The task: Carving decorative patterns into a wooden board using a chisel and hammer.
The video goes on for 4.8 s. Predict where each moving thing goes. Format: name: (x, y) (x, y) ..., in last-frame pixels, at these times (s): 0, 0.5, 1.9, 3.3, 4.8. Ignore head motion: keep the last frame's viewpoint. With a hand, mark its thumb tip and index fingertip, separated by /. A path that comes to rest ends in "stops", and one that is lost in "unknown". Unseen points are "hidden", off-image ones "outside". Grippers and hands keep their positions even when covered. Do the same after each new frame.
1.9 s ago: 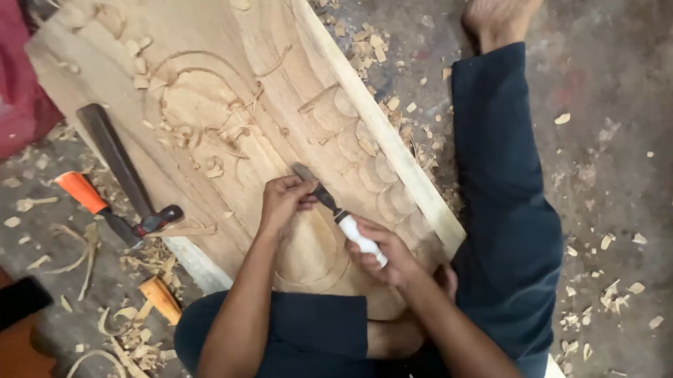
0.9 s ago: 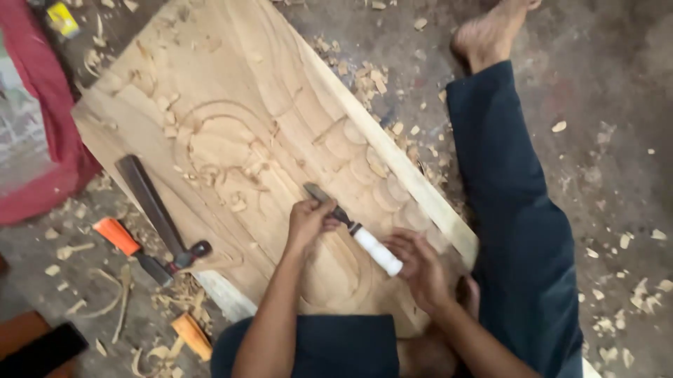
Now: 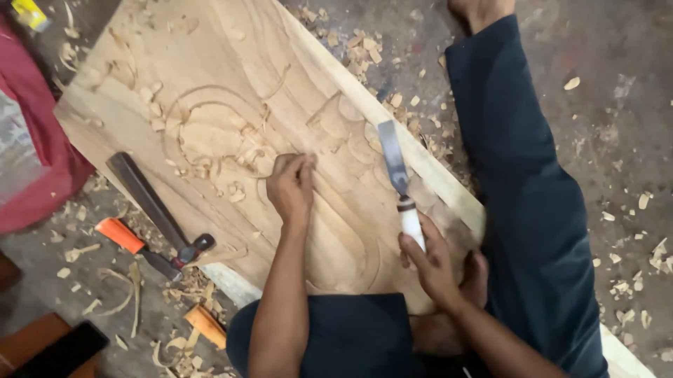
white-handled chisel: (404, 197) (382, 247) (350, 234) (342, 219) (367, 237)
left hand: (309, 162)/(306, 154) (257, 160)/(249, 149) (337, 200)/(335, 212) (322, 182)/(324, 191) (355, 216)/(344, 221)
right hand: (402, 240)/(404, 211) (394, 281)/(396, 249) (359, 275)/(366, 239) (350, 256)/(354, 221) (377, 273)/(376, 239)

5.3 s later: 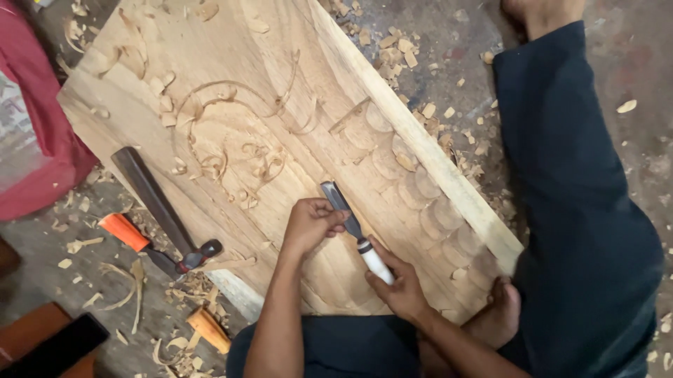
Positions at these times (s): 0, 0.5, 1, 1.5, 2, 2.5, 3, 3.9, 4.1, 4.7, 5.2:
white-handled chisel: (359, 236) (348, 231) (346, 229) (351, 227) (340, 214) (335, 222) (340, 223) (412, 195) (395, 205) (355, 242) (354, 235)
left hand: (344, 213)/(342, 217) (336, 201)/(332, 208) (340, 216)/(337, 216) (346, 205)/(342, 209) (337, 190)/(337, 194) (329, 187)/(329, 192) (323, 182)/(323, 189) (313, 156)/(305, 148) (145, 110)/(164, 100) (345, 222)/(343, 226) (342, 210)/(341, 213)
right hand: (366, 275)/(368, 238) (355, 267)/(360, 230) (360, 272)/(360, 238) (360, 263)/(362, 228) (349, 253)/(353, 217) (364, 245)/(366, 225) (367, 257)/(364, 243) (402, 241)/(419, 208) (392, 249)/(400, 214) (368, 268)/(366, 238) (367, 264)/(365, 234)

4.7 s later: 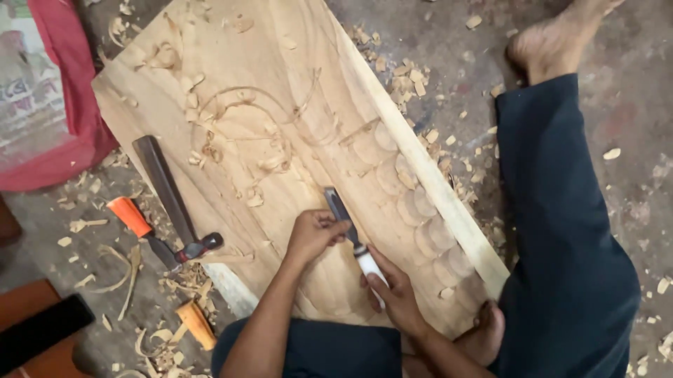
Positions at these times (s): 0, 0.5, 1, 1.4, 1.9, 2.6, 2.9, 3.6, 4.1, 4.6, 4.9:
white-handled chisel: (357, 246) (358, 238) (353, 235) (329, 229) (356, 234) (318, 229) (356, 231) (286, 188) (368, 239) (358, 223) (341, 204)
left hand: (350, 225)/(347, 229) (349, 213)/(347, 216) (346, 204)/(343, 211) (306, 204)/(307, 198) (350, 207)/(345, 215) (300, 205)/(299, 205) (348, 207)/(342, 215) (269, 162)/(271, 161) (361, 214)/(353, 219) (351, 192)/(349, 197) (333, 176)/(333, 182)
right hand: (368, 272)/(368, 242) (368, 267)/(368, 238) (360, 265)/(362, 236) (345, 273)/(349, 237) (364, 264)/(365, 234) (334, 268)/(334, 235) (365, 263)/(365, 234) (313, 223)/(314, 188) (376, 265)/(375, 238) (366, 252)/(365, 222) (351, 233)/(352, 205)

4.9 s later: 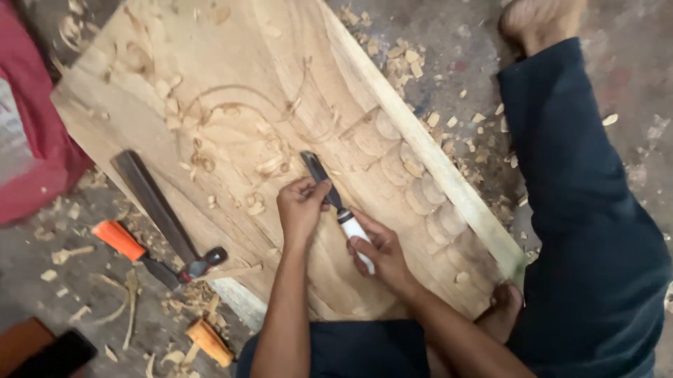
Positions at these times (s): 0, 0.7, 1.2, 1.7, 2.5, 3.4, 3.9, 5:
white-handled chisel: (341, 211) (349, 213) (318, 197) (252, 201) (255, 191) (320, 201) (354, 252) (336, 228)
left hand: (330, 183)/(330, 190) (346, 185)/(344, 196) (322, 181)/(324, 190) (230, 182)/(247, 184) (242, 166)/(254, 172) (308, 183)/(315, 182) (344, 223)/(338, 229) (319, 194)/(321, 196)
right hand: (354, 239)/(351, 210) (402, 266)/(388, 256) (351, 254)/(341, 236) (300, 232)/(295, 197) (343, 64)/(334, 30) (339, 207)/(341, 183) (365, 279)/(366, 252) (349, 257)/(349, 229)

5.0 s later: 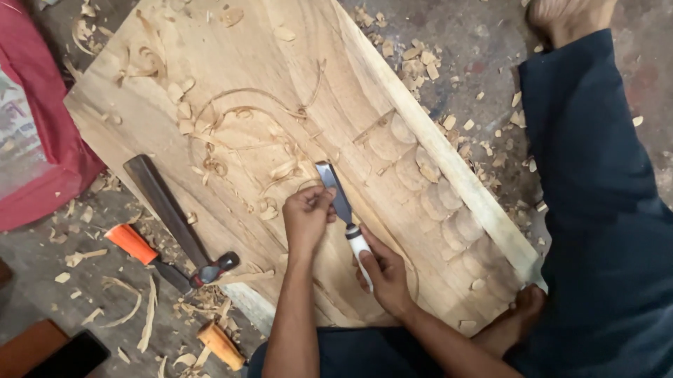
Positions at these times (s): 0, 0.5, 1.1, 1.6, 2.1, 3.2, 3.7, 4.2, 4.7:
white-handled chisel: (350, 226) (348, 232) (363, 234) (346, 213) (332, 203) (278, 191) (348, 209) (345, 202) (337, 196)
left hand: (333, 191)/(334, 192) (340, 209)/(338, 217) (352, 209)/(344, 221) (332, 186)/(333, 192) (335, 185)/(337, 193) (272, 181)/(282, 180) (349, 193)/(345, 202) (342, 183)/(342, 188) (333, 173)/(332, 185)
right hand: (363, 256)/(363, 227) (365, 261)/(362, 232) (377, 260)/(372, 235) (360, 237)/(356, 211) (350, 231)/(346, 206) (303, 237)/(295, 195) (362, 238)/(363, 207) (359, 229)/(358, 201) (380, 237)/(371, 216)

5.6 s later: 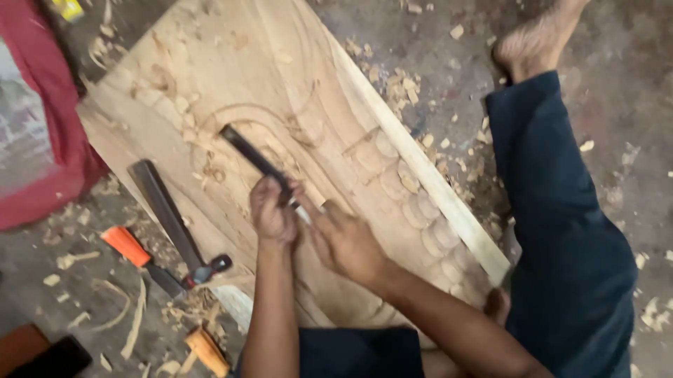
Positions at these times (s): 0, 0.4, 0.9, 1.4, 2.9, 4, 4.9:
white-handled chisel: (286, 192) (258, 194) (243, 189) (240, 190) (365, 220) (338, 235) (329, 227)
left hand: (280, 183)/(286, 182) (237, 177)/(246, 177) (223, 174)/(236, 176) (223, 176)/(231, 177) (347, 203)/(351, 200) (323, 216)/(340, 222) (315, 208)/(330, 214)
right hand: (319, 223)/(312, 191) (295, 156)/(305, 133) (297, 129)/(312, 136) (289, 106)/(289, 100) (353, 257)/(361, 211) (351, 254)/(344, 228) (339, 243)/(330, 220)

